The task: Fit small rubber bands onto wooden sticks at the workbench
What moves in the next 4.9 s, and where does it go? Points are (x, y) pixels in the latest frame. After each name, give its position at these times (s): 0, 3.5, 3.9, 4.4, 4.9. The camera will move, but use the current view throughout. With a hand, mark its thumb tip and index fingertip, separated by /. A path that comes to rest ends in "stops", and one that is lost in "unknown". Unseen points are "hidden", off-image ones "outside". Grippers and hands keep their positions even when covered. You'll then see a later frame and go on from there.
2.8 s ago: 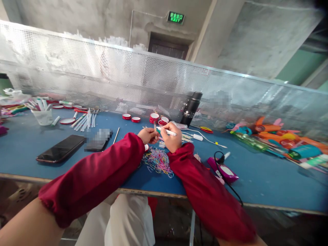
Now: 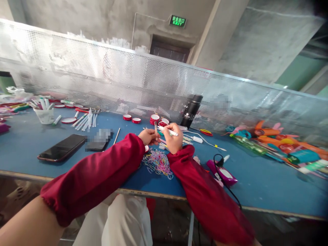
small wooden stick: (156, 128) (146, 124) (153, 126) (142, 119) (142, 118)
white marker pen: (169, 131) (169, 129) (166, 129) (160, 127) (159, 128)
left hand: (161, 135)/(160, 137) (152, 124)/(153, 128) (158, 126)/(154, 133) (151, 120)/(147, 125) (152, 120)/(150, 123)
right hand: (165, 128)/(165, 130) (159, 131)/(159, 131) (156, 131)/(158, 131) (162, 129)/(160, 129) (161, 130)/(159, 127)

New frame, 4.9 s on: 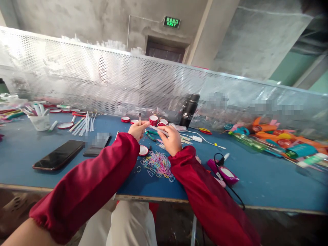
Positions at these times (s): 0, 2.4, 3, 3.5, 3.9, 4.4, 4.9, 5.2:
small wooden stick: (140, 120) (149, 125) (149, 124) (148, 124) (152, 125) (151, 126) (145, 124) (148, 125)
white marker pen: (158, 130) (176, 143) (166, 134) (169, 131) (175, 132) hidden hidden hidden
pink marker pen: hidden hidden hidden (181, 147) (181, 147) (181, 147) (178, 142) (169, 138)
left hand: (150, 122)/(148, 124) (153, 129)/(157, 131) (158, 130)/(157, 132) (154, 133)/(158, 127) (154, 132)/(156, 129) (156, 131)/(160, 127) (155, 129)/(155, 129) (157, 130)/(156, 132)
right hand: (159, 131)/(158, 129) (178, 143)/(179, 142) (168, 137)/(167, 136) (176, 132)/(175, 131) (180, 133)/(180, 134) (181, 143)/(182, 143) (176, 141)/(179, 143) (169, 142)/(170, 142)

